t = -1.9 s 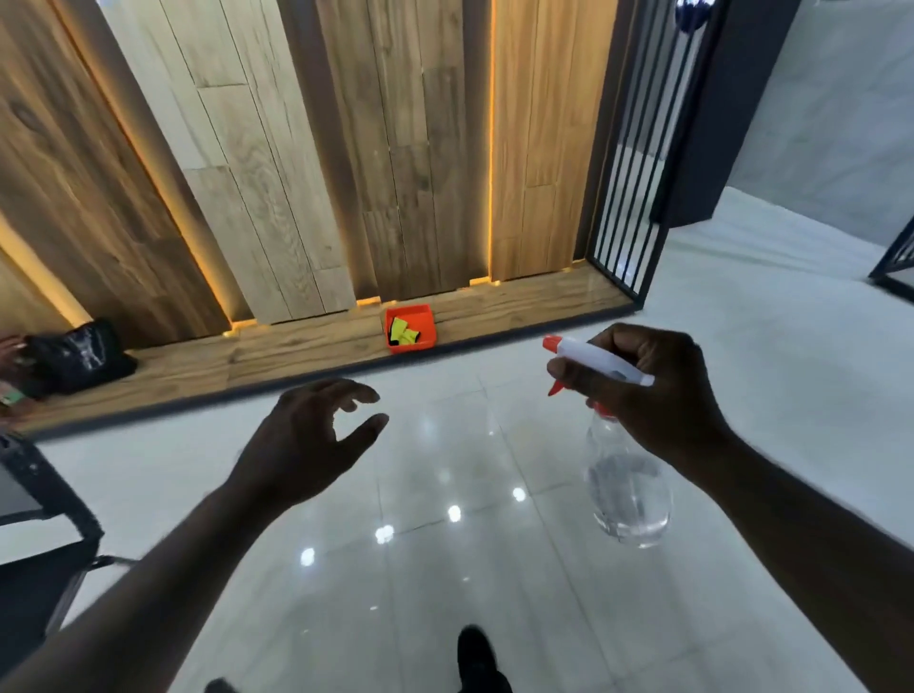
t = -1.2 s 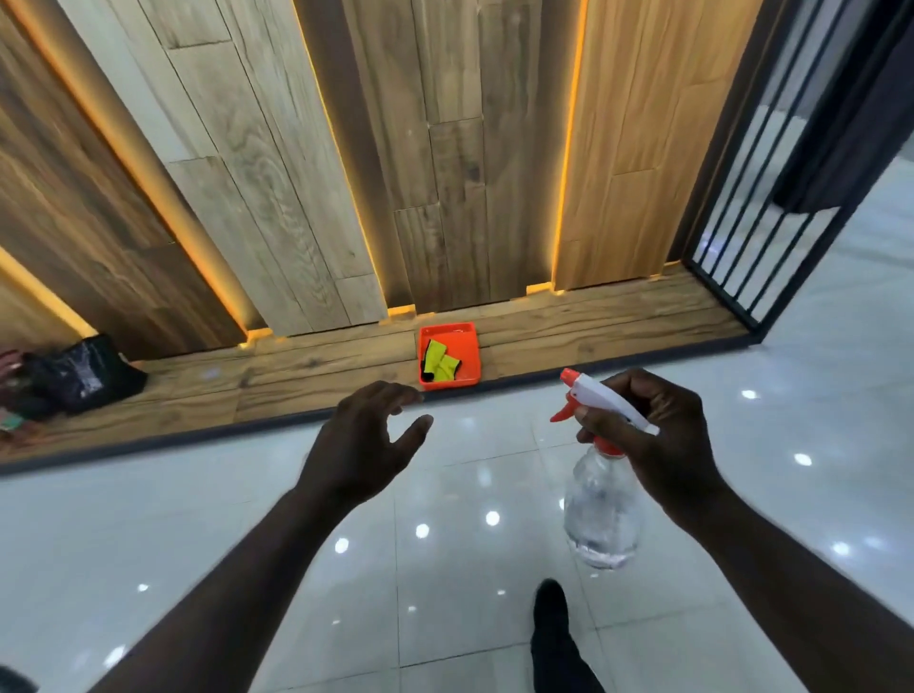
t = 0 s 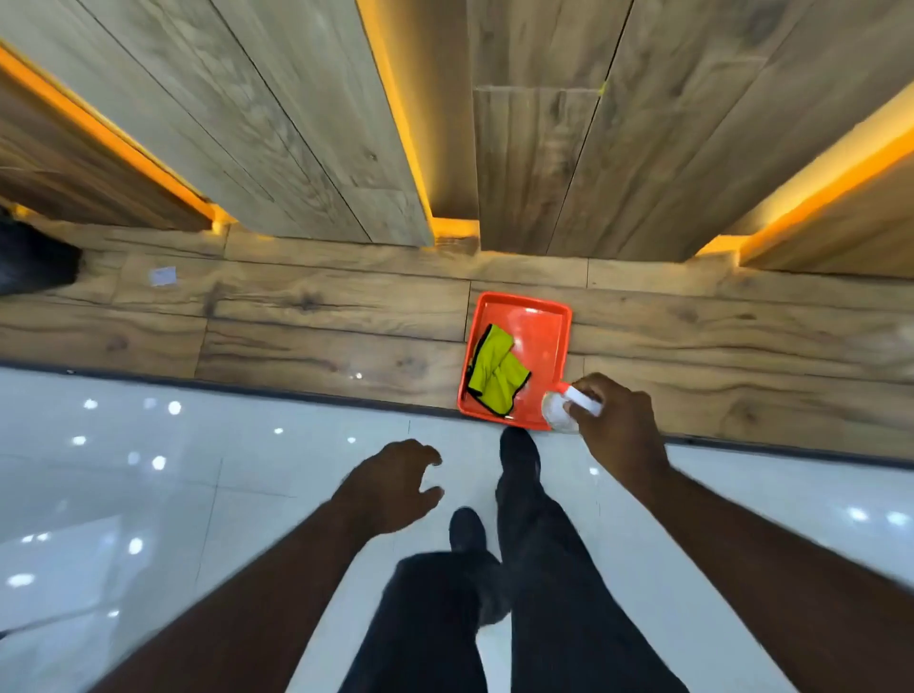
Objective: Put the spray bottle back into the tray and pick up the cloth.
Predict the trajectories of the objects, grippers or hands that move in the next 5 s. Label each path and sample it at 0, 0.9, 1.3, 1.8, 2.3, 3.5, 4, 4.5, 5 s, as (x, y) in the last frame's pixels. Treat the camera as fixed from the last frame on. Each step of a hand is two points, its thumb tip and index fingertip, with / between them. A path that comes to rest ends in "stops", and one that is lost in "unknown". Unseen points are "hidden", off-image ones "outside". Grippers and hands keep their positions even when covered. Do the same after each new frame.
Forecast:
clear spray bottle with red and white trigger: (560, 409) (526, 332) (527, 328) (527, 328) (527, 328) hidden hidden hidden hidden
yellow cloth with black trim: (497, 370) (497, 370) (488, 380) (471, 378) (400, 342) outside hidden outside hidden
left hand: (444, 484)/(439, 451) (449, 381)/(450, 372) (443, 366)/(443, 360) (434, 395)/(436, 391) (349, 354)/(375, 380) unknown
right hand: (571, 409)/(573, 400) (530, 340)/(522, 315) (486, 345)/(482, 321) (494, 362)/(487, 354) (387, 396)/(340, 394) unknown

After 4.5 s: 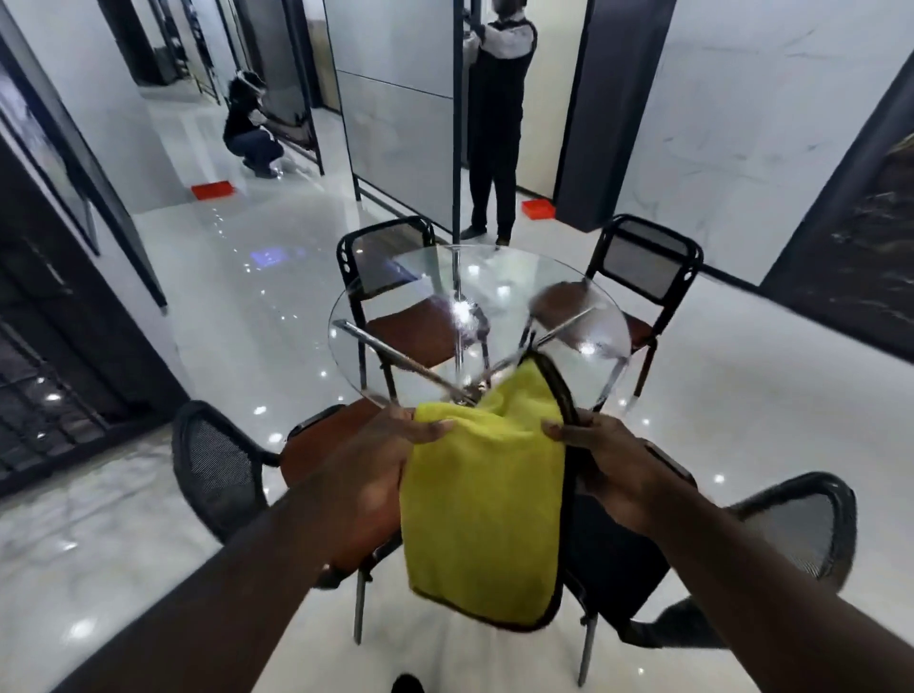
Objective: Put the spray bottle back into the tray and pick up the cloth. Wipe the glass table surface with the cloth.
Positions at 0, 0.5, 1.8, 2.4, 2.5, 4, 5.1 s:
yellow cloth with black trim: (486, 507) (490, 228) (481, 297) (480, 298) (476, 301) (408, 347) (351, 336)
left hand: (451, 419)/(459, 417) (431, 275)/(443, 258) (459, 274)/(461, 284) (449, 302)/(454, 286) (449, 300)/(449, 289) (397, 343)/(397, 355) (347, 350)/(324, 347)
right hand: (538, 430)/(528, 418) (524, 266)/(526, 252) (519, 274)/(513, 291) (499, 322)/(505, 304) (498, 325)/(505, 318) (399, 363)/(407, 347) (353, 352)/(344, 334)

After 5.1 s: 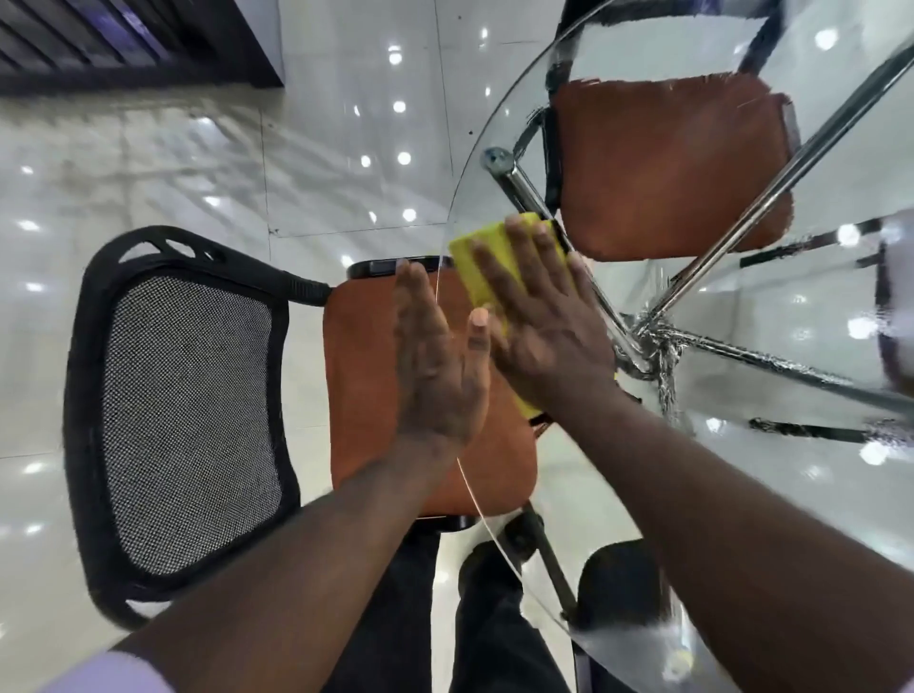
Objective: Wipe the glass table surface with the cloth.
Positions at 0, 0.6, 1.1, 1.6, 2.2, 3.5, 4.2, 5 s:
yellow cloth with black trim: (500, 279) (496, 228) (587, 301) (566, 233) (527, 175) (647, 439) (703, 537) (618, 533)
left hand: (472, 314)/(426, 267) (484, 315)/(423, 282) (488, 309)/(424, 279) (490, 310)/(428, 278) (498, 308)/(432, 273) (508, 318)/(430, 275) (506, 318)/(426, 276) (612, 432)/(640, 356)
right hand: (486, 308)/(491, 240) (477, 255)/(455, 194) (560, 318)/(545, 261) (546, 277)/(526, 218) (518, 206)/(487, 149) (627, 452)/(654, 396) (660, 517)/(720, 484) (597, 559)/(613, 503)

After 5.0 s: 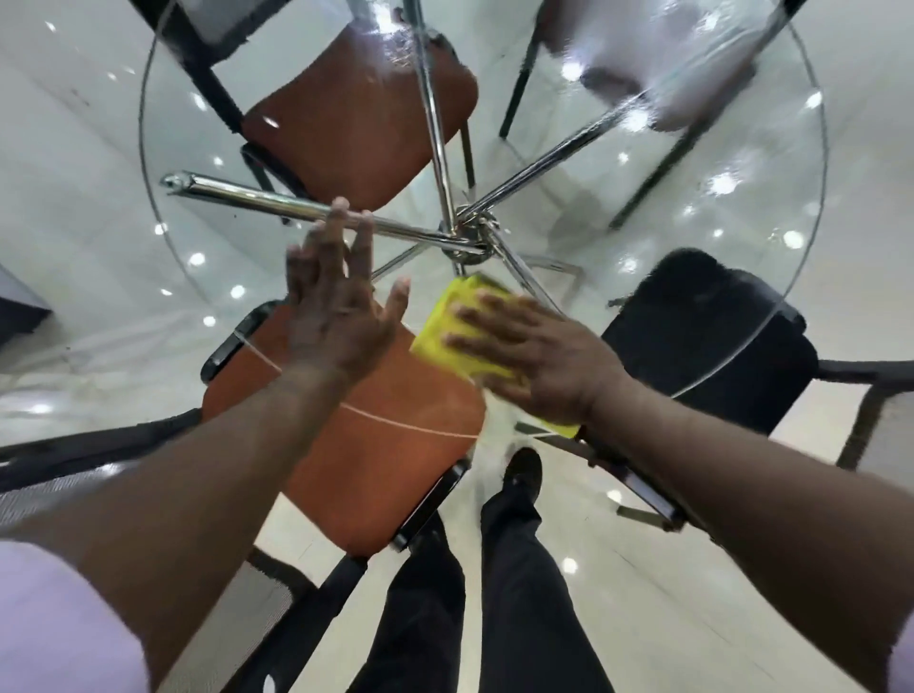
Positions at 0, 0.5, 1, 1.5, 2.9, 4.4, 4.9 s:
yellow cloth with black trim: (471, 339) (646, 267) (646, 193) (599, 138) (531, 211) (724, 105) (761, 172)
left hand: (400, 279)/(359, 212) (452, 308)/(433, 243) (449, 309)/(430, 244) (447, 314)/(428, 245) (451, 315)/(432, 251) (580, 240)/(567, 170) (582, 242)/(565, 178)
right hand: (477, 369)/(450, 323) (625, 291)/(646, 242) (610, 192)/(630, 157) (542, 154)/(553, 114) (549, 224)/(530, 178) (694, 121)/(707, 80) (731, 182)/(755, 134)

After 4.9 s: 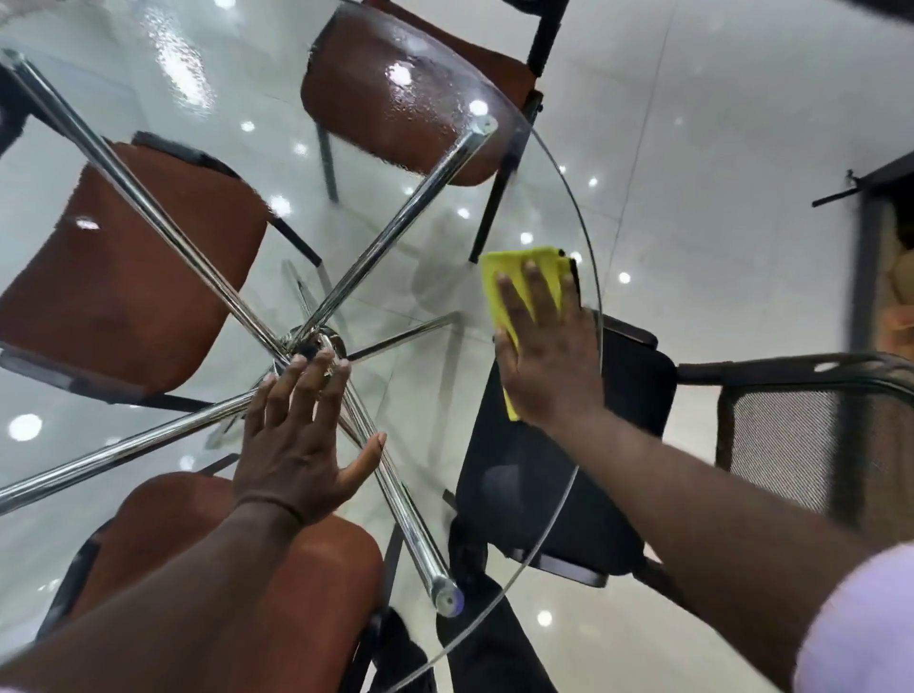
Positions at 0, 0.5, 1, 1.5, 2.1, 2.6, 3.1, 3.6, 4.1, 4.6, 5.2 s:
yellow cloth with black trim: (530, 303) (570, 374) (591, 339) (572, 214) (515, 109) (528, 133) (583, 280) (571, 396) (490, 415) (363, 306) (177, 373)
left hand: (373, 440)/(336, 366) (374, 438)/(334, 367) (373, 436)/(333, 365) (406, 376)/(359, 321) (449, 341)/(431, 279) (449, 342)/(431, 283) (449, 344)/(433, 284) (455, 362)/(444, 307) (278, 556)/(244, 475) (214, 534)/(176, 457) (211, 530)/(153, 459)
right hand: (506, 321)/(512, 263) (533, 380)/(575, 334) (571, 346)/(622, 316) (564, 228)/(595, 186) (505, 131)/(515, 81) (513, 141)/(533, 96) (579, 270)/(616, 239) (512, 436)/(548, 384) (454, 456)/(457, 396) (314, 359)/(299, 310) (202, 374)/(153, 345)

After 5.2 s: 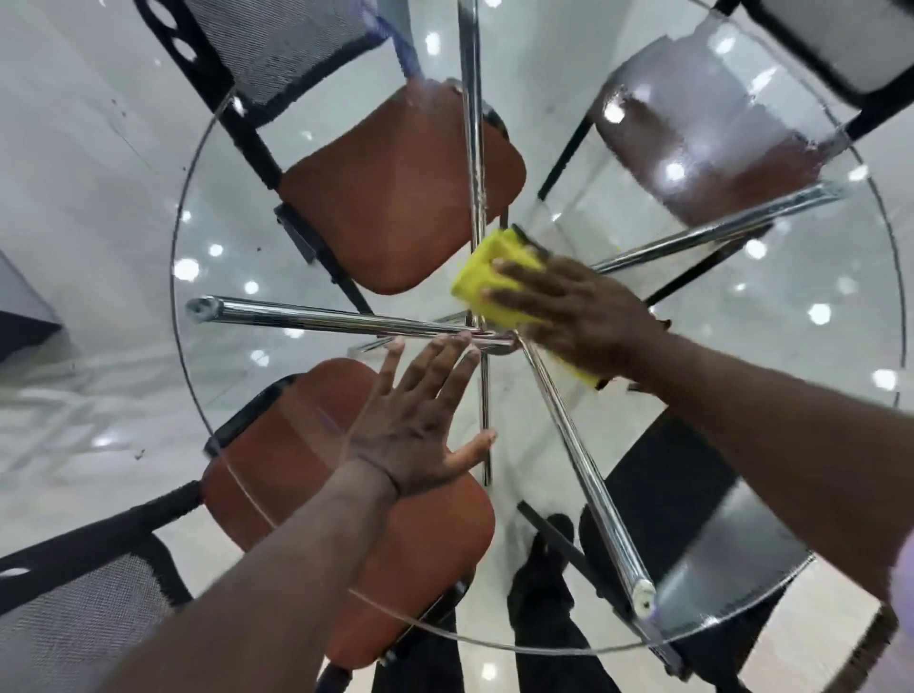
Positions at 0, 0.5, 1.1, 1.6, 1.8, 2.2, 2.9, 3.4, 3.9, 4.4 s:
yellow cloth with black trim: (507, 286) (463, 226) (246, 462) (624, 547) (783, 594) outside hidden hidden outside outside
left hand: (483, 428)/(465, 346) (290, 426)/(251, 355) (183, 493)/(168, 473) (523, 666)/(481, 564) outside/(566, 680) outside unknown
right hand: (526, 297)/(504, 255) (439, 251)/(453, 199) (290, 517)/(226, 480) (622, 625)/(599, 561) (785, 628)/(777, 569) outside unknown

